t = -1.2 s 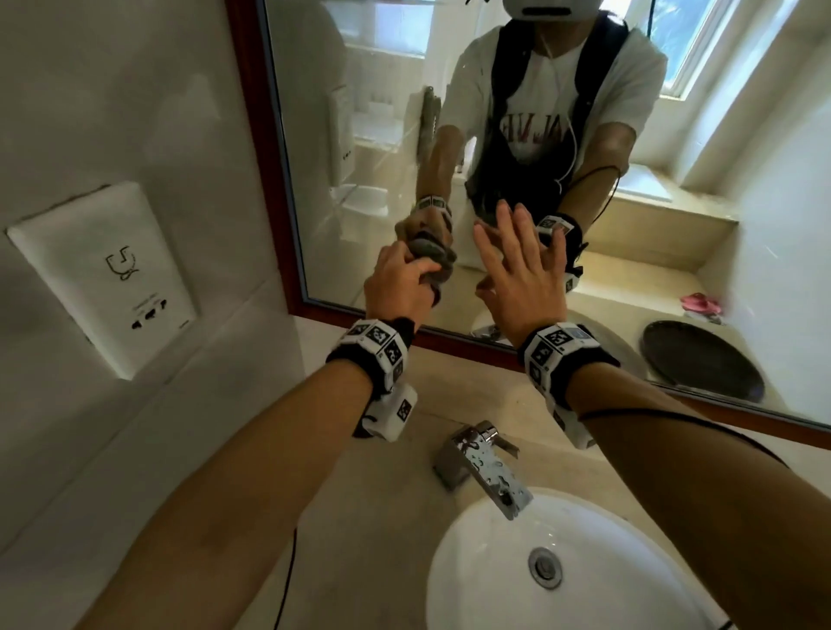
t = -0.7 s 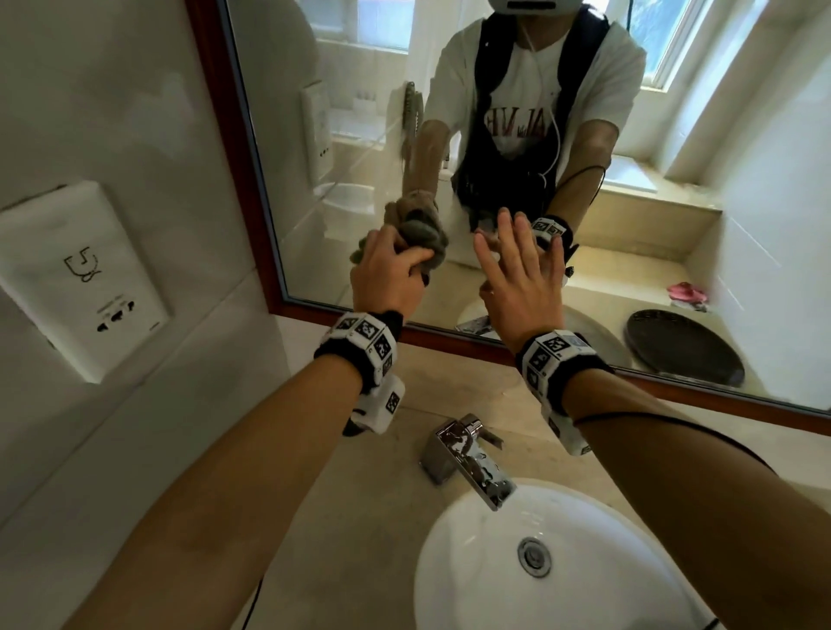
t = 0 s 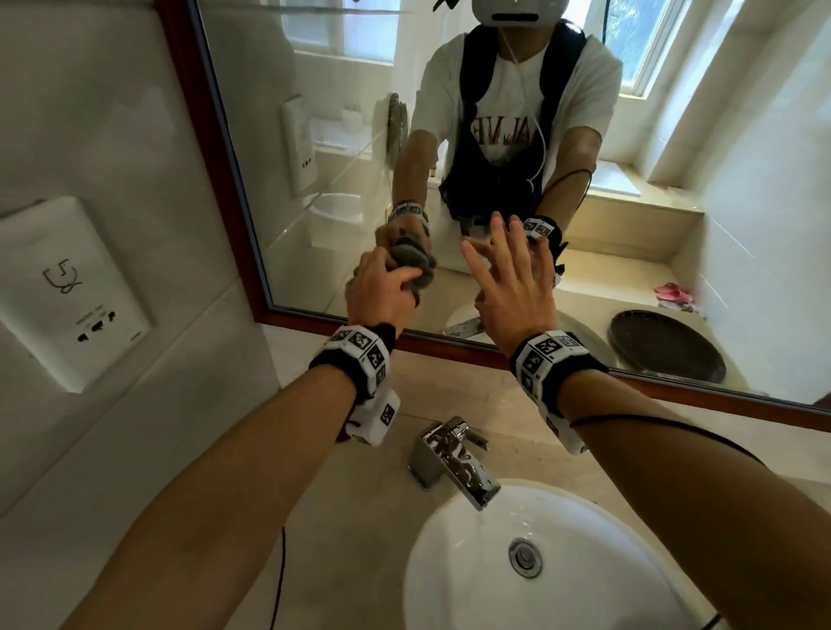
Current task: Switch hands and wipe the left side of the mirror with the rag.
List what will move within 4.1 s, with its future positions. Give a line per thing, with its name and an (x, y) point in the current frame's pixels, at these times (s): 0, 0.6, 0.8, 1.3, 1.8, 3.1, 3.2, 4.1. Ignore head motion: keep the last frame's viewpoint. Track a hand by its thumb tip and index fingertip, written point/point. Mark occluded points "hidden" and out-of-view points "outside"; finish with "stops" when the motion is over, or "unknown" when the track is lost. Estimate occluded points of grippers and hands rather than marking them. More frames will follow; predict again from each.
gray rag: (404, 266) (438, 252) (438, 321) (457, 273) (461, 305) (488, 298) (487, 303) (568, 357)
left hand: (415, 283)/(411, 274) (450, 284)/(459, 268) (446, 350)/(453, 340) (463, 293)/(465, 282) (464, 330)/(477, 322) (494, 312)/(500, 307) (497, 319)/(501, 316) (578, 379)/(588, 369)
right hand: (489, 303)/(470, 237) (506, 296)/(518, 225) (503, 298)/(516, 226) (514, 303)/(519, 235) (535, 316)/(534, 252) (541, 319)/(533, 261) (544, 321)/(533, 263) (678, 407)/(659, 340)

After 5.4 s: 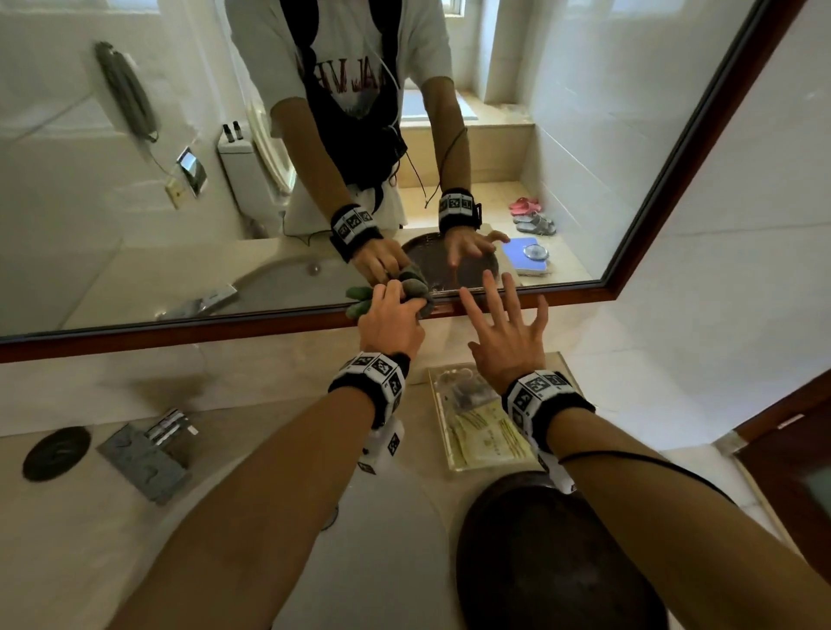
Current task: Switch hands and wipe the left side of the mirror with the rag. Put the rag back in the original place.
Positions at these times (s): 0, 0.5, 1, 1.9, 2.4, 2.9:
gray rag: (400, 296) (440, 325) (447, 354) (513, 476) (540, 541) (539, 561)
left hand: (415, 315)/(420, 307) (439, 321)/(446, 300) (447, 353)/(457, 331) (469, 446)/(452, 392) (476, 477)/(460, 426) (497, 481)/(478, 437)
right hand: (471, 345)/(465, 285) (463, 348)/(490, 291) (468, 376)/(453, 318) (513, 463)/(506, 438) (540, 530)/(534, 508) (542, 552)/(545, 526)

